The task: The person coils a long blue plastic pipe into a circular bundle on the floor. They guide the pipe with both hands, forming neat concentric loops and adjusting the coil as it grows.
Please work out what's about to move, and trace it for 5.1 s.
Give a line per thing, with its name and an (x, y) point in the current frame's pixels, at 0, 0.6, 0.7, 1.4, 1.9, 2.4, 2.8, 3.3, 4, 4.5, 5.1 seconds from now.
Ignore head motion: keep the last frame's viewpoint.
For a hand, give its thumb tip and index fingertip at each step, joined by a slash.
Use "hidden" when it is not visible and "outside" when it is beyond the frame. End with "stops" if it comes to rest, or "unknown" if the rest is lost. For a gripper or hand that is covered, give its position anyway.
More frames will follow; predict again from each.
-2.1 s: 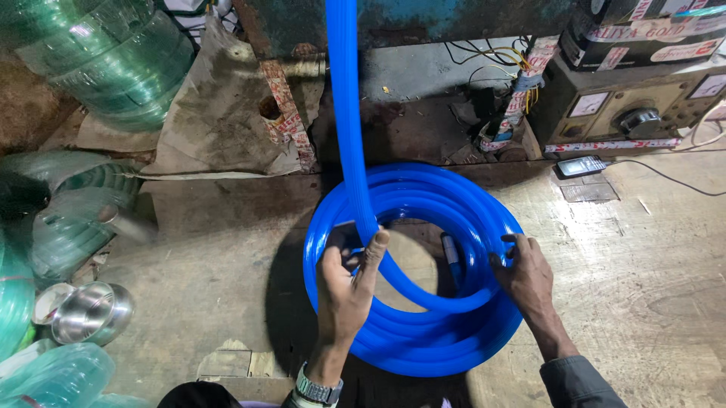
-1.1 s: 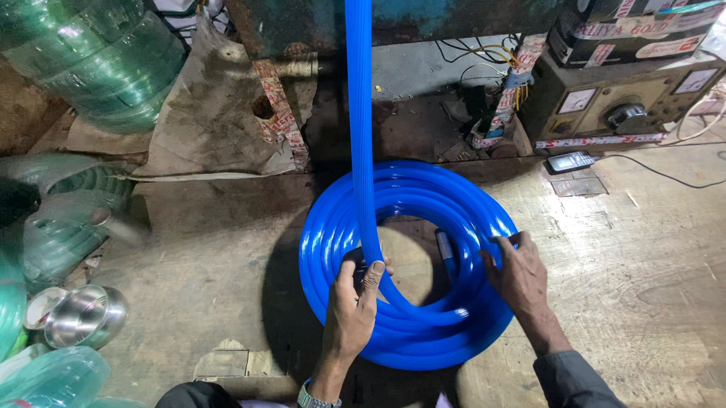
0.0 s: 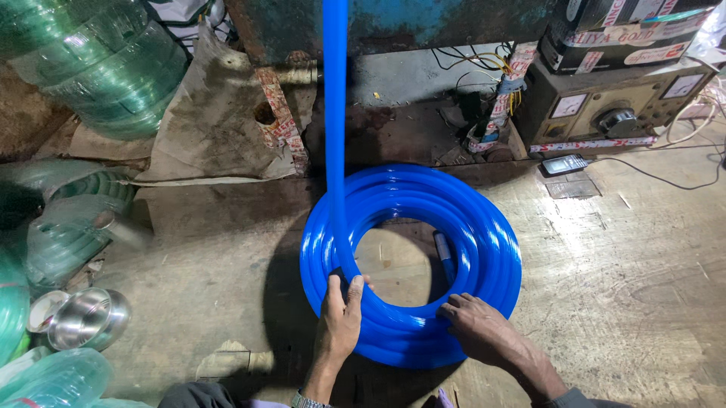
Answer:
left hand: (358, 278)/(364, 286) (352, 284)/(359, 280) (351, 284)/(357, 293) (354, 290)/(362, 294) (354, 285)/(355, 293) (322, 217)/(325, 231) (327, 229)/(333, 243) (330, 228)/(332, 244) (333, 229)/(325, 228) (339, 225)/(323, 197) (333, 227)/(332, 194)
right hand: (450, 327)/(441, 321) (461, 320)/(451, 321) (456, 319)/(451, 318) (494, 302)/(473, 305) (432, 341)/(422, 331) (431, 338)/(419, 333) (427, 338)/(421, 333) (374, 328)/(377, 320) (343, 309)/(351, 297) (342, 309)/(345, 286) (348, 306)/(342, 288)

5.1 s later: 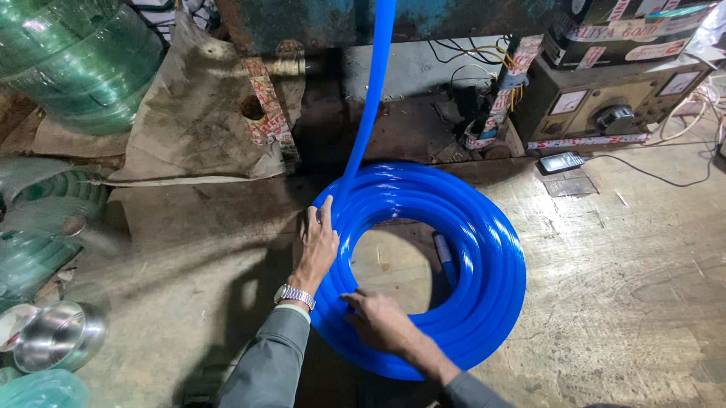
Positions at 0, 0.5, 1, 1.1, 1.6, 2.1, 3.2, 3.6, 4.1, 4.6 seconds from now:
left hand: (330, 231)/(328, 196) (329, 235)/(340, 216) (331, 234)/(338, 221) (331, 237)/(336, 221) (329, 238)/(335, 228) (332, 240)/(337, 228) (330, 242)/(338, 226) (338, 285)/(332, 257) (344, 289)/(331, 262) (354, 300)/(337, 273)
right hand: (349, 316)/(341, 296) (389, 81)/(406, 16) (433, 77)/(442, 72) (444, 84)/(456, 79) (442, 125)/(463, 112) (448, 148)/(463, 135) (454, 179)/(471, 168) (455, 180)/(477, 173) (461, 187)/(477, 189) (468, 196)/(484, 195)

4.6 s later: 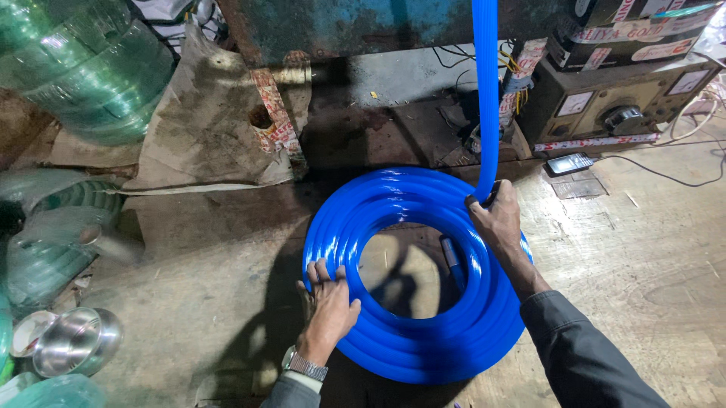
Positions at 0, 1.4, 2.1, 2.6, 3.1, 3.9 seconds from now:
long blue plastic pipe coil: (415, 206) (418, 206) (416, 205) (418, 206) (443, 209) (419, 205)
left hand: (359, 302)/(342, 276) (343, 278)/(340, 257) (387, 203)/(376, 185) (466, 131)/(418, 92) (499, 187)/(457, 146) (374, 234)/(416, 243)
right hand: (471, 197)/(488, 196) (497, 227)/(507, 215) (493, 251)/(505, 236) (487, 257)/(493, 237) (487, 267)/(482, 243) (489, 234)/(489, 250)

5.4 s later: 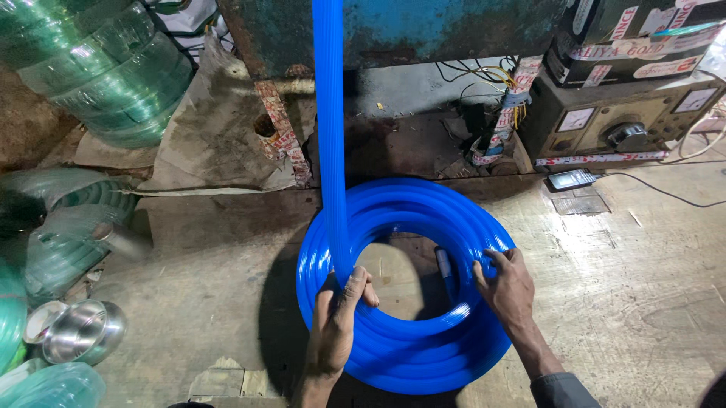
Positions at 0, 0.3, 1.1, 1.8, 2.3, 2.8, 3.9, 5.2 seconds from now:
left hand: (358, 271)/(373, 308) (353, 273)/(365, 283) (362, 287)/(370, 291) (347, 286)/(346, 274) (351, 293)/(353, 284) (328, 258)/(318, 243) (332, 254)/(325, 246) (343, 244)/(322, 218)
right hand: (472, 265)/(487, 249) (472, 264)/(485, 249) (476, 264)/(481, 245) (439, 338)/(425, 323) (446, 341)/(434, 330) (448, 343)/(444, 341) (411, 352)/(405, 333) (374, 339)/(371, 323)

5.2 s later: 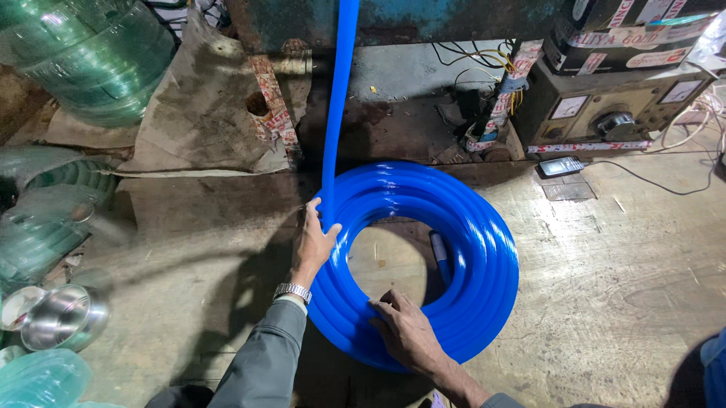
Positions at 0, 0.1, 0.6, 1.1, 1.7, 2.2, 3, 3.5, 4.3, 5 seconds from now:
left hand: (339, 227)/(318, 199) (335, 226)/(321, 200) (338, 232)/(329, 202) (334, 233)/(336, 207) (334, 236)/(341, 219) (336, 235)/(343, 219) (336, 238)/(342, 225) (336, 238)/(341, 225) (333, 257)/(337, 236) (350, 284)/(362, 272)
right hand: (372, 319)/(369, 303) (373, 319)/(368, 305) (360, 314)/(363, 299) (346, 302)/(344, 285) (400, 145)/(399, 103) (399, 85)/(406, 63) (461, 142)/(484, 130) (461, 167)/(478, 154) (462, 183)/(482, 178) (469, 190)/(483, 193)

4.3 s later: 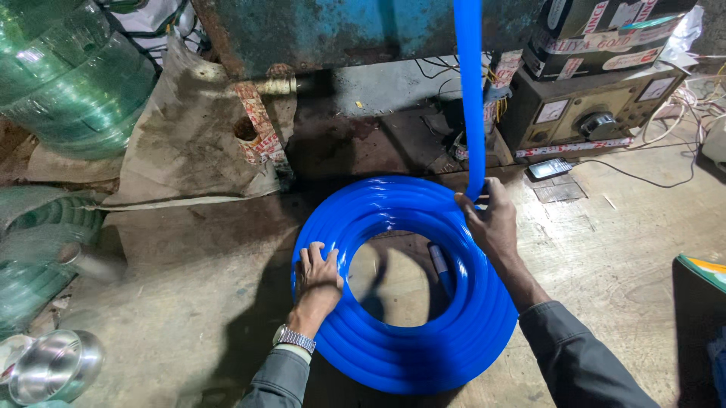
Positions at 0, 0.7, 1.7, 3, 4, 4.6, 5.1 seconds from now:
long blue plastic pipe coil: (405, 214) (407, 212) (406, 212) (430, 219) (423, 220) stops
left hand: (332, 278)/(334, 256) (352, 305)/(363, 292) (340, 269)/(339, 254) (480, 150)/(433, 106) (389, 236)/(411, 263) (414, 275)/(394, 307) (409, 289)/(398, 320)
right hand: (456, 194)/(475, 188) (463, 200)/(477, 202) (473, 206)/(489, 207) (479, 259)/(492, 249) (474, 251)/(472, 261) (467, 264)/(469, 249) (470, 260)/(474, 245)

